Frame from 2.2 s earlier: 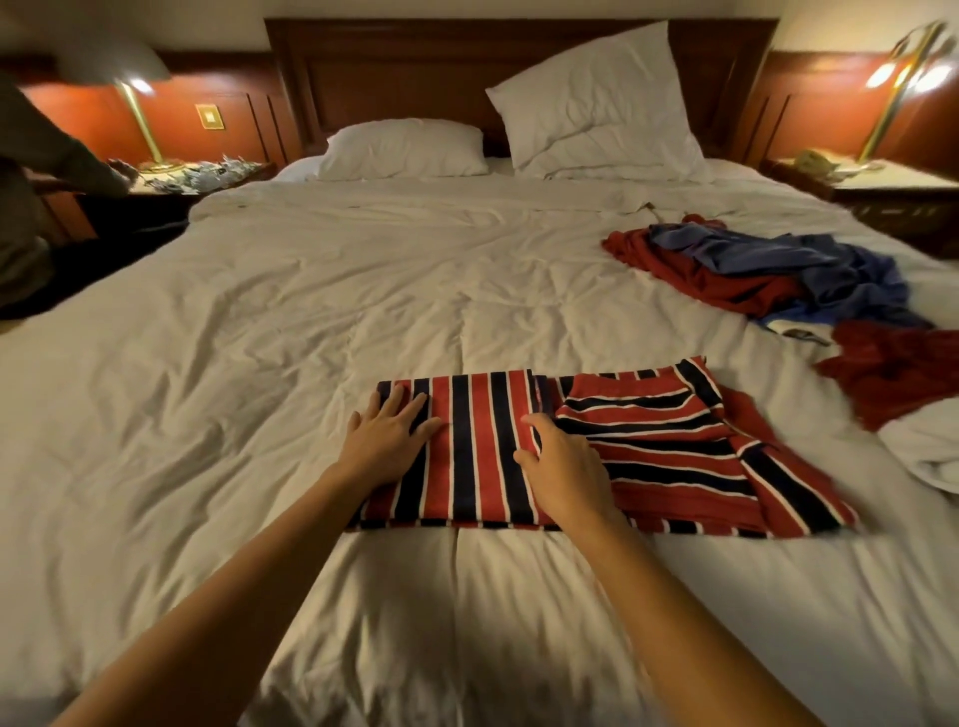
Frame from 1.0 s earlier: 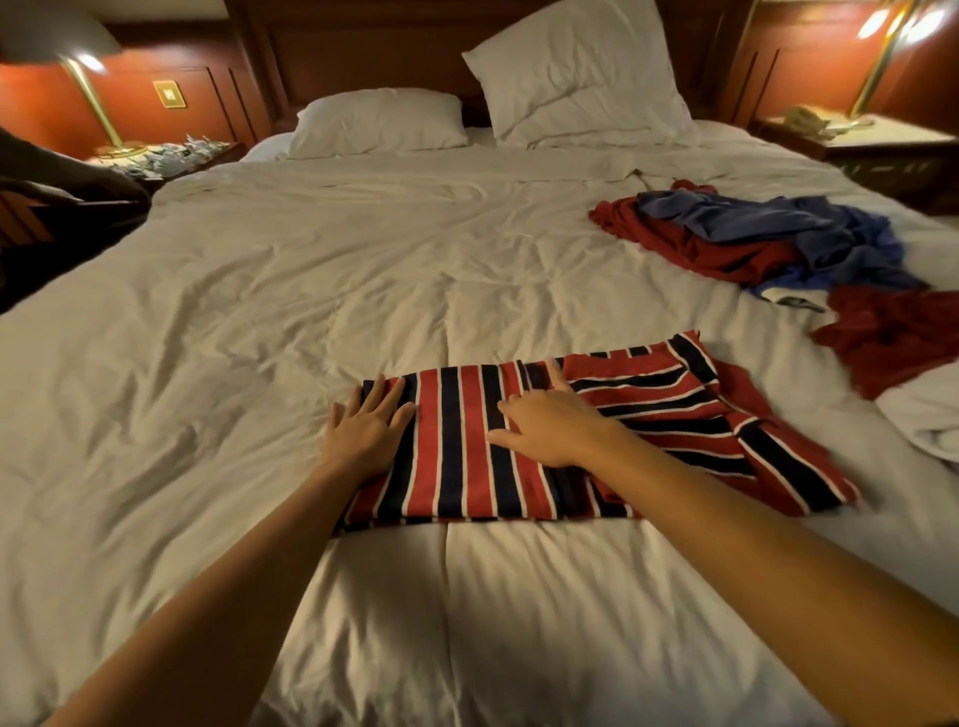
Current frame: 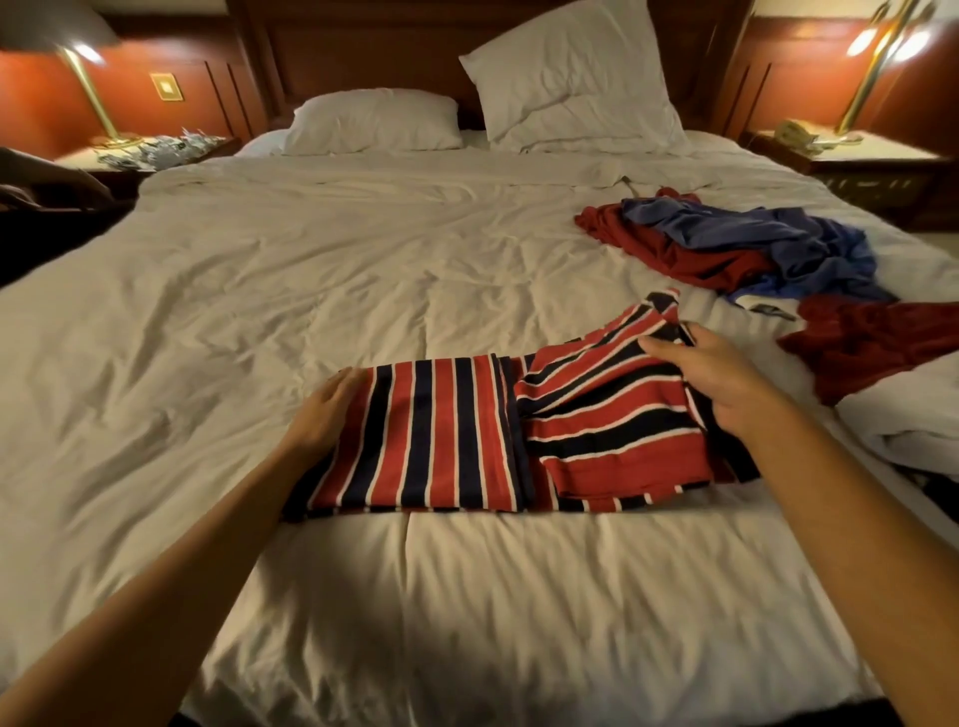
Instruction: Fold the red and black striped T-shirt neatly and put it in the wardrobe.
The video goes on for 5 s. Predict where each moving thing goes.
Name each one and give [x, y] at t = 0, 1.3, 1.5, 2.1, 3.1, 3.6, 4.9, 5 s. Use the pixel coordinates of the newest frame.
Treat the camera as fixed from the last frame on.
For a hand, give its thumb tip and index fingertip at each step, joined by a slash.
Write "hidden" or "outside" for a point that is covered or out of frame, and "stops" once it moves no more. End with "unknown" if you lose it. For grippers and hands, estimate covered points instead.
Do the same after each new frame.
red and black striped polo shirt: [524, 432] [397, 410] [420, 326] [462, 425] [459, 432] [470, 434] [473, 443] [473, 445]
left hand: [356, 370]/[363, 370] [310, 408]/[355, 353] [302, 257]/[344, 157] [379, 437]/[351, 420] [428, 393]/[423, 399] [406, 377]/[386, 360] [384, 338]/[392, 344] [388, 346]/[393, 351]
right hand: [637, 341]/[640, 332] [423, 338]/[437, 313] [485, 265]/[490, 233] [548, 454]/[560, 438] [494, 390]/[512, 394] [505, 369]/[543, 357] [525, 347]/[544, 372] [523, 349]/[537, 372]

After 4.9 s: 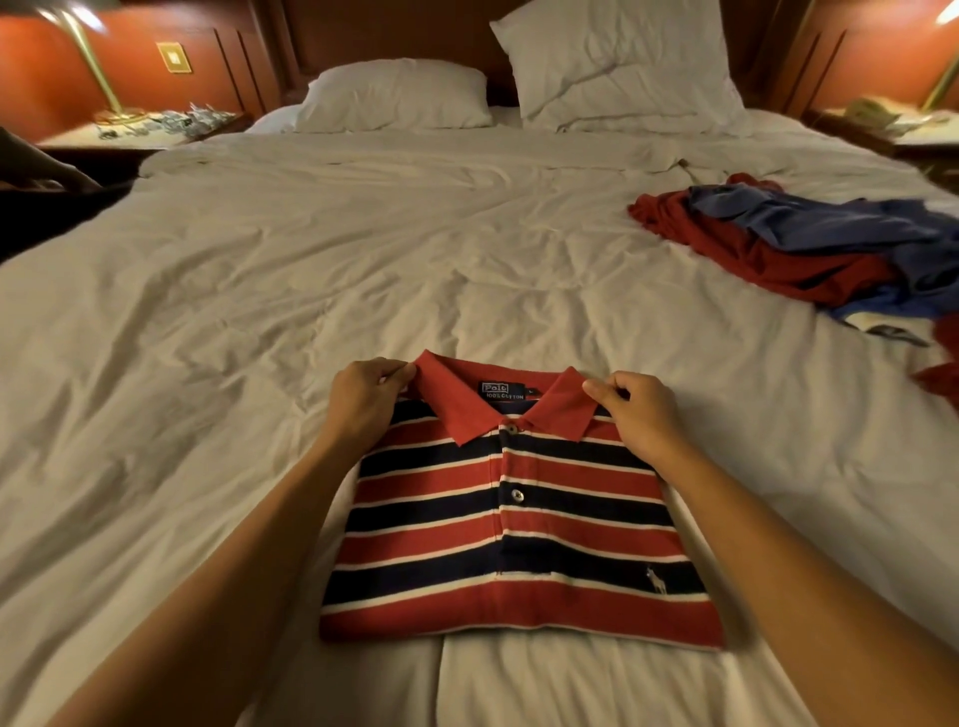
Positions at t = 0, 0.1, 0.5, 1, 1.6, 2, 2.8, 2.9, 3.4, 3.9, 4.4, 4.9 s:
red and black striped polo shirt: [517, 502] [517, 505] [518, 504] [515, 498] [517, 498] [515, 502] outside outside hidden hidden hidden hidden
left hand: [405, 363]/[415, 368] [410, 373]/[417, 377] [413, 388]/[405, 393] [389, 413]/[357, 404] [400, 431]/[382, 430] [470, 408]/[430, 409] outside outside unknown
right hand: [585, 377]/[610, 411] [582, 380]/[600, 410] [605, 399]/[614, 400] [639, 437]/[652, 431] [656, 452]/[673, 473] [560, 405]/[577, 393] outside outside unknown

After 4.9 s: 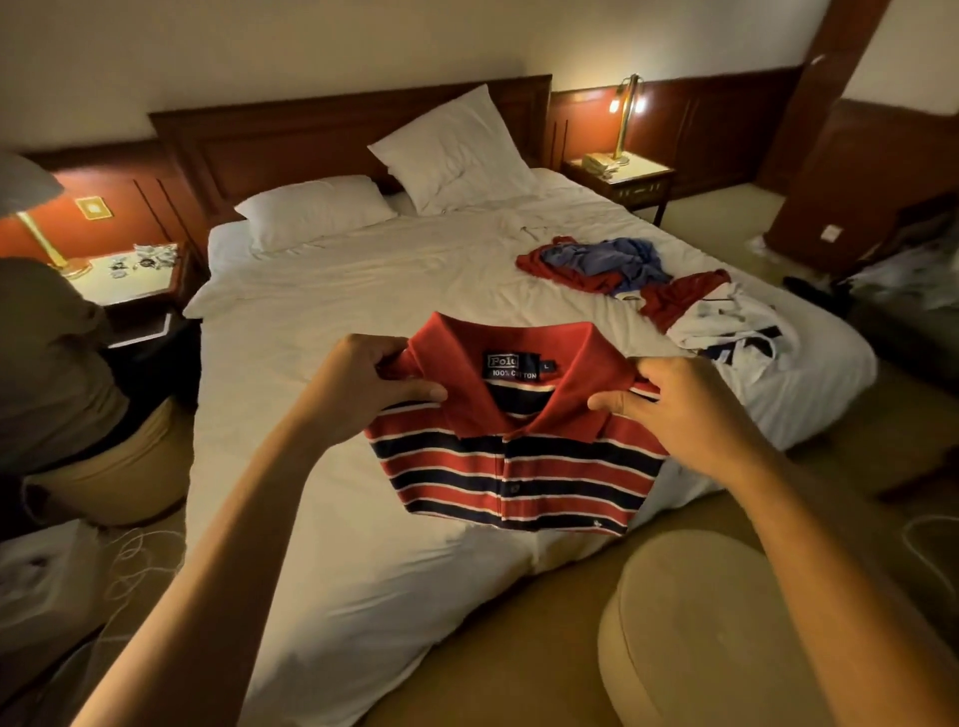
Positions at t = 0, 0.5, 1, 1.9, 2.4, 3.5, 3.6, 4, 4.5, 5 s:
red and black striped polo shirt: [514, 439] [628, 534] outside hidden hidden hidden hidden hidden hidden hidden
left hand: [450, 390]/[427, 381] [576, 486]/[576, 453] outside/[907, 724] unknown
right hand: [587, 401]/[645, 412] [751, 565]/[780, 578] outside unknown

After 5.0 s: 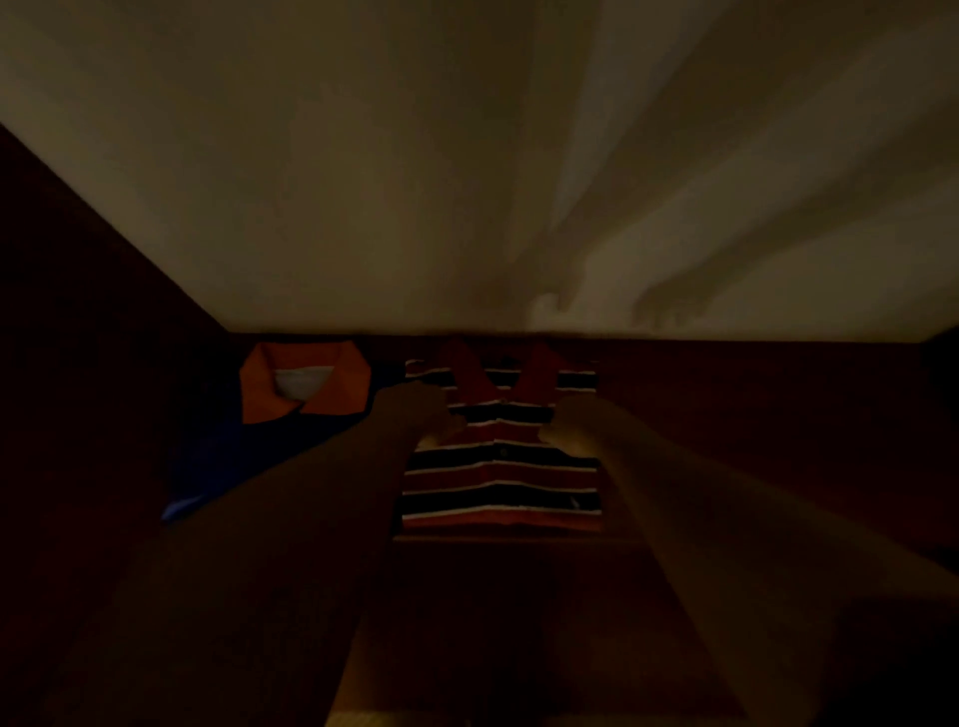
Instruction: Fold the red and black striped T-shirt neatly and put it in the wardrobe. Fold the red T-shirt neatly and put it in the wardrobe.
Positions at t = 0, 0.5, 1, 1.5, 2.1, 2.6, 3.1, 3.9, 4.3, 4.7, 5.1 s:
right hand: [543, 429]/[561, 442] [660, 473]/[753, 533] unknown

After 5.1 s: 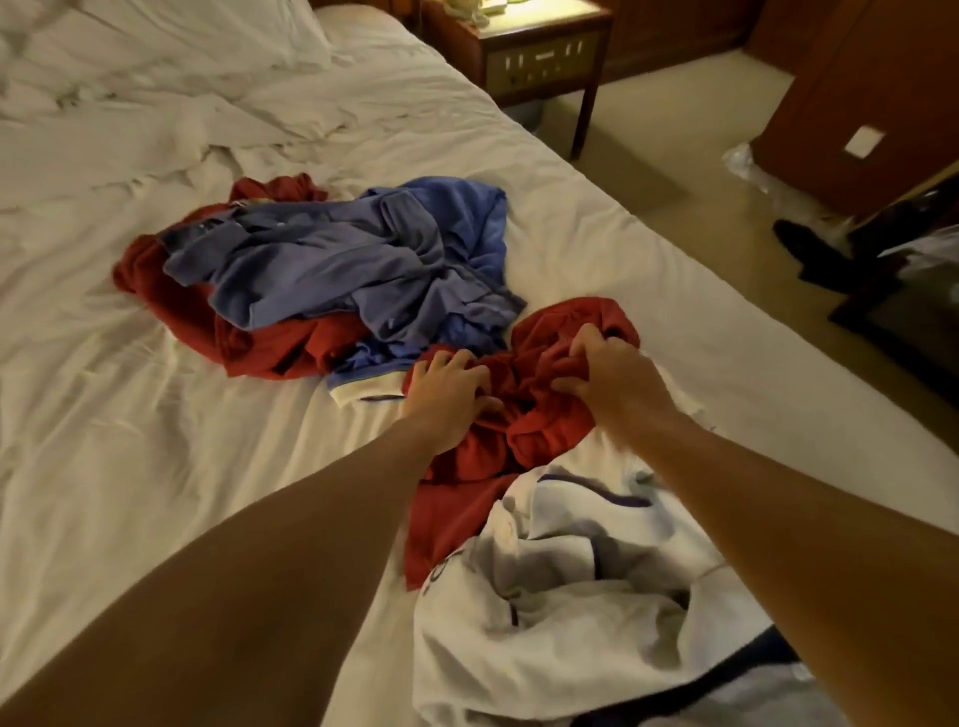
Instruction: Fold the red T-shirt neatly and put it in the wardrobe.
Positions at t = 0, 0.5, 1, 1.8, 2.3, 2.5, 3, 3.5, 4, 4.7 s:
red T-shirt: [517, 412] [30, 301] outside outside hidden hidden hidden hidden hidden hidden
left hand: [503, 398]/[486, 387] outside unknown
right hand: [551, 380]/[579, 358] outside/[131, 39] outside outside unknown

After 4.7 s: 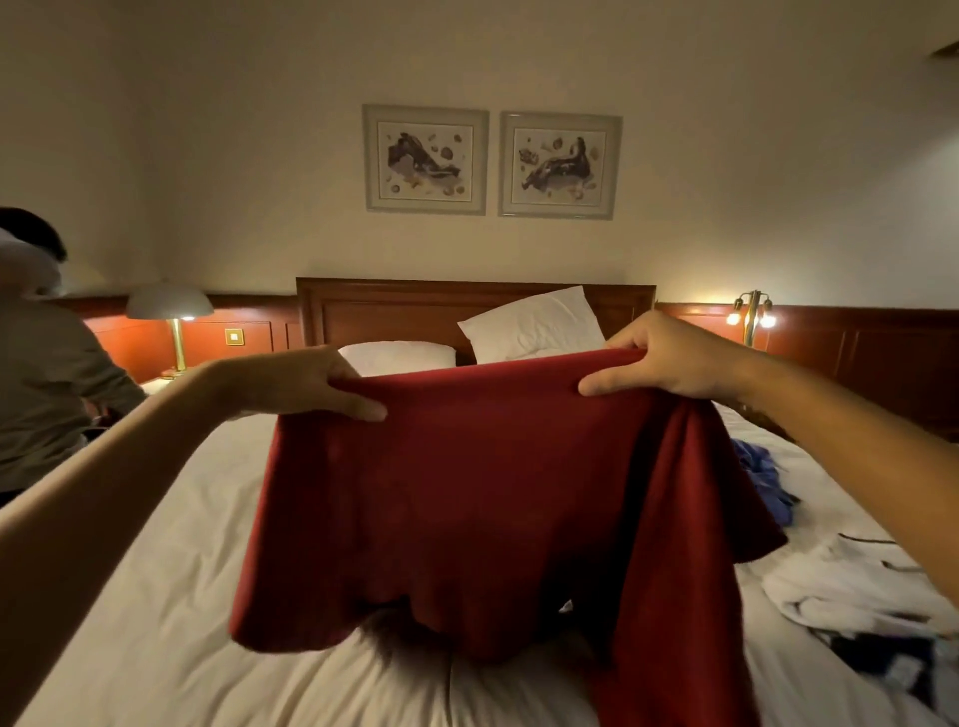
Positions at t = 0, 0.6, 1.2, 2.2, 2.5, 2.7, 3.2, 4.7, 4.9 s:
red T-shirt: [502, 502] [495, 443] [486, 400] [468, 533] [464, 551] [466, 554] [478, 555] [496, 552] [492, 553]
left hand: [380, 415]/[367, 432] [402, 319]/[384, 331] [396, 400]/[381, 405] [302, 580]/[281, 581] [401, 575]/[387, 568] [403, 619]/[396, 590] [427, 596]/[406, 573] [451, 596]/[448, 573] [456, 596]/[445, 578]
right hand: [578, 384]/[590, 390] [561, 367]/[585, 358] [548, 425]/[574, 419] [587, 599]/[609, 615] [568, 617]/[587, 590] [581, 628]/[595, 608] [602, 587]/[622, 593] [635, 607]/[635, 589] [636, 596]/[644, 588]

